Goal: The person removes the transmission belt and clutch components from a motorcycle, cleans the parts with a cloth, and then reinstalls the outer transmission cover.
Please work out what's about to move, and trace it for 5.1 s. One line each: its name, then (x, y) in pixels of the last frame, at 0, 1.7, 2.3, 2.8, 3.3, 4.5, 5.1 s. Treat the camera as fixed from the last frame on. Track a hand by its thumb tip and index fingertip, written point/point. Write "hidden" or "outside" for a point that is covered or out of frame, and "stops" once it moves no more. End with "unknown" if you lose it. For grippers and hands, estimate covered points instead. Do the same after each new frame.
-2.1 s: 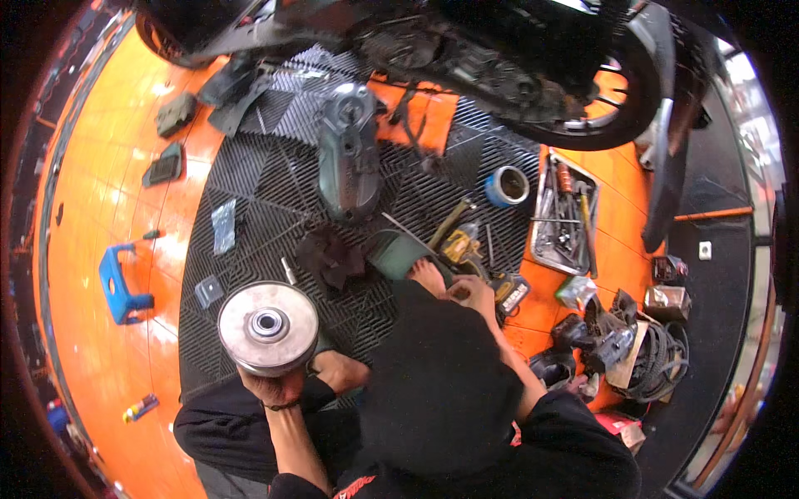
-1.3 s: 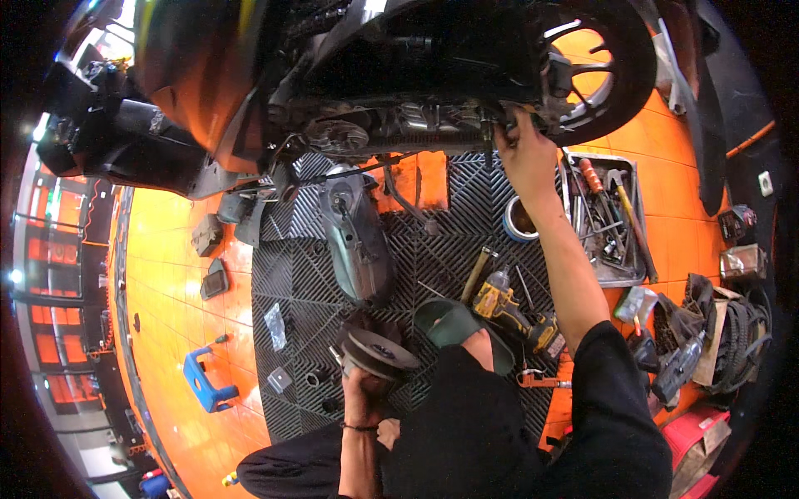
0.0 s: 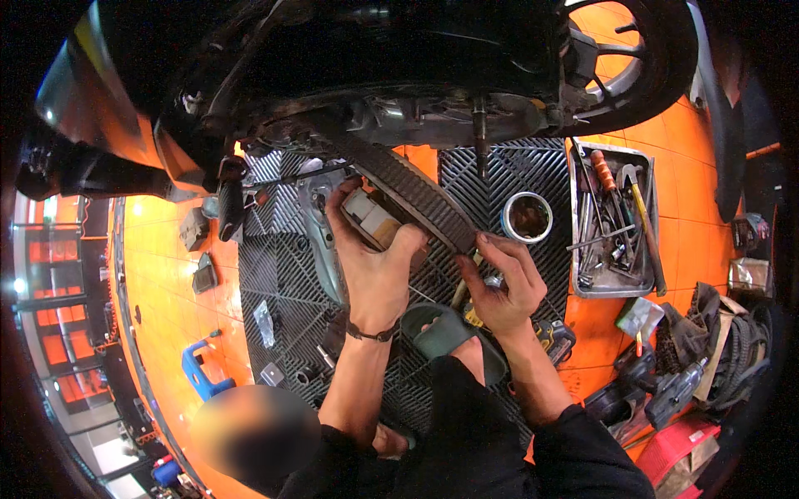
metal clutch pulley assembly: (390, 215) (446, 222) (435, 254) (424, 232) (459, 224) (482, 204) (479, 191)
black toothed drive belt: (412, 191) (370, 174) (354, 182) (383, 139) (410, 149) (405, 161) (410, 157)
left hand: (417, 224)/(362, 184) (412, 177)/(423, 172) (418, 198)/(437, 194) (383, 196)/(418, 202) (390, 192)/(414, 217) (445, 177)/(450, 172) (426, 164)/(447, 155)
right hand: (461, 261)/(476, 241) (397, 183)/(424, 176) (396, 226)/(398, 205) (490, 188)/(508, 202) (513, 243)/(470, 232) (477, 232)/(484, 198) (473, 210)/(503, 185)

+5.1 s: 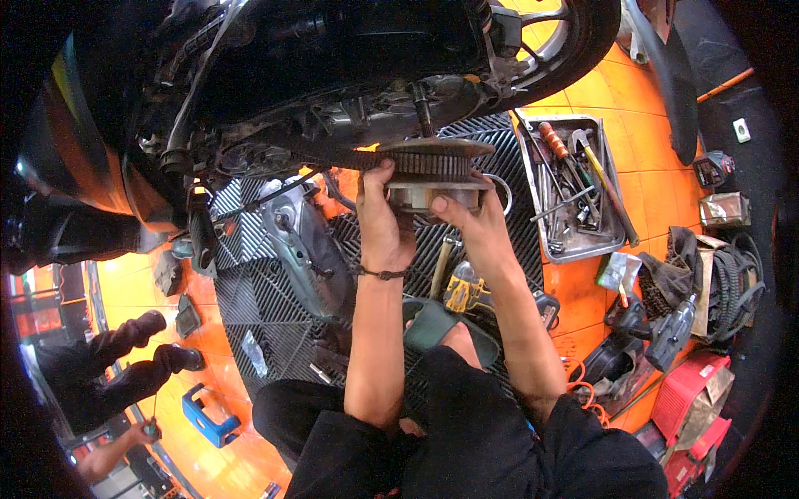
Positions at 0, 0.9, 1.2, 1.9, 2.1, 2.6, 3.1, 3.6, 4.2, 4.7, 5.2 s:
metal clutch pulley assembly: (434, 177) (431, 139) (427, 133) (420, 115) stops
black toothed drive belt: (365, 158) (342, 140) (336, 137) (323, 134) (335, 142) stops
round clutch bell with holes: hidden hidden hidden hidden hidden hidden outside (375, 453) outside outside outside
left hand: (380, 162)/(399, 151) (373, 123)/(395, 115) (370, 110)/(390, 104) (365, 102)/(375, 105) (345, 176)/(359, 182) (279, 465)/(246, 430) outside/(264, 498) (397, 454)/(363, 463) outside/(276, 496) outside outside
right hand: (432, 197)/(458, 169) (449, 132)/(430, 140) (454, 113)/(433, 120) (474, 117)/(444, 134) (476, 170)/(454, 178) (437, 318)/(443, 312) (510, 332)/(509, 321) (548, 336)/(546, 322) (560, 383)/(566, 356) outside outside/(391, 454)

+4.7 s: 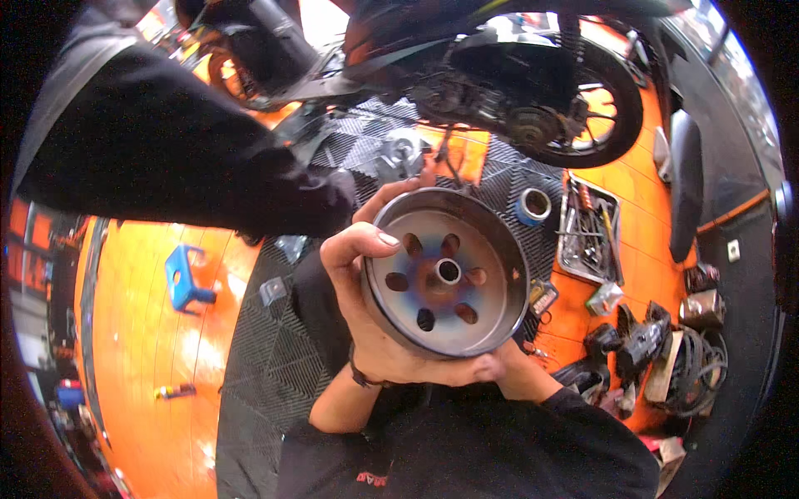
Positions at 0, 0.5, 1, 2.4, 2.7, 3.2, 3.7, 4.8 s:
round clutch bell with holes: (446, 272) (498, 233) (517, 185) (522, 131) stops
dark maroon cloth: hidden hidden hidden hidden hidden hidden (370, 269) (550, 176)
left hand: (483, 365)/(373, 236) (480, 293)/(461, 250) (373, 154)/(409, 163) (388, 172)/(404, 180) (402, 176)/(415, 183) (350, 205)/(340, 199) (262, 239)/(260, 243) (333, 224)/(325, 214)
right hand: (447, 367)/(439, 249) (539, 265)/(496, 202) (488, 181)/(531, 182) (547, 130)/(535, 126) (450, 215)/(443, 197) (474, 291)/(479, 287) (408, 264)/(407, 260) (538, 159)/(535, 159)

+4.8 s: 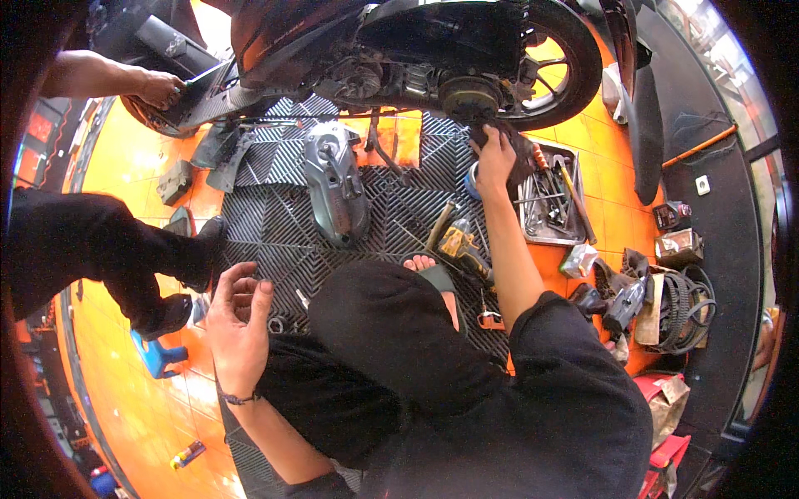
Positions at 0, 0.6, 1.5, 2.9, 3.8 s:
dark maroon cloth: (506, 145) (466, 117) hidden (331, 288) (331, 288)
left hand: (263, 284)/(252, 270) (262, 292)/(250, 275) (268, 264)/(258, 249) (287, 278)/(276, 257) (273, 293)/(268, 270)
right hand: (487, 126)/(484, 125) (462, 118)/(473, 121) (380, 246)/(385, 251) (561, 208)/(565, 202) (559, 196)/(567, 193)

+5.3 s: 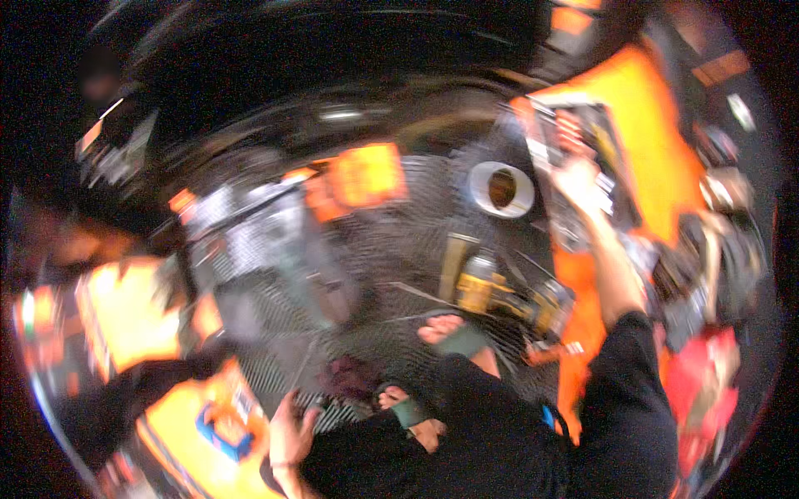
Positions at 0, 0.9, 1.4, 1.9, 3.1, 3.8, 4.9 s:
bunch of T-wrenches and orange-handled tool: (572, 140) (598, 161) (510, 221) (470, 226) stops
right hand: (552, 165)/(571, 152) (585, 171)/(590, 166) (523, 257)/(535, 230) (486, 249)/(486, 222) (633, 185)/(641, 179) (605, 175)/(606, 169) (603, 217)/(604, 209)

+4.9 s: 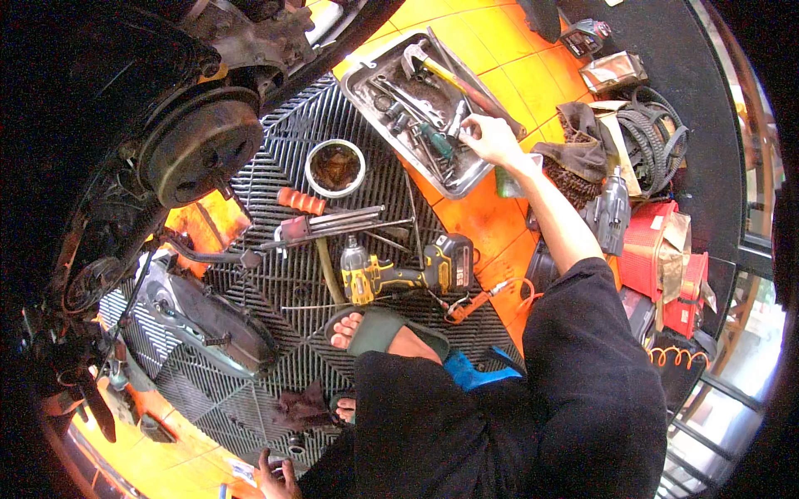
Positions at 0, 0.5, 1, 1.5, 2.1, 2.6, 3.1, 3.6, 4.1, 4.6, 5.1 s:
small metal washer: hidden hidden (429, 103) (256, 179) (229, 172) hidden hidden hidden hidden hidden hidden
small metal nut: hidden hidden hidden hidden hidden hidden (448, 135) (383, 154) (242, 189) (230, 187) (227, 181)
right hand: (466, 135)/(465, 127) (433, 110)/(433, 101) (436, 106)/(431, 95) (266, 199)/(277, 187) (232, 195)/(241, 176) (452, 141)/(454, 130) (443, 145)/(449, 133) (395, 168)/(384, 143) (244, 206)/(258, 183) (243, 176)/(229, 200) (253, 164)/(212, 217)

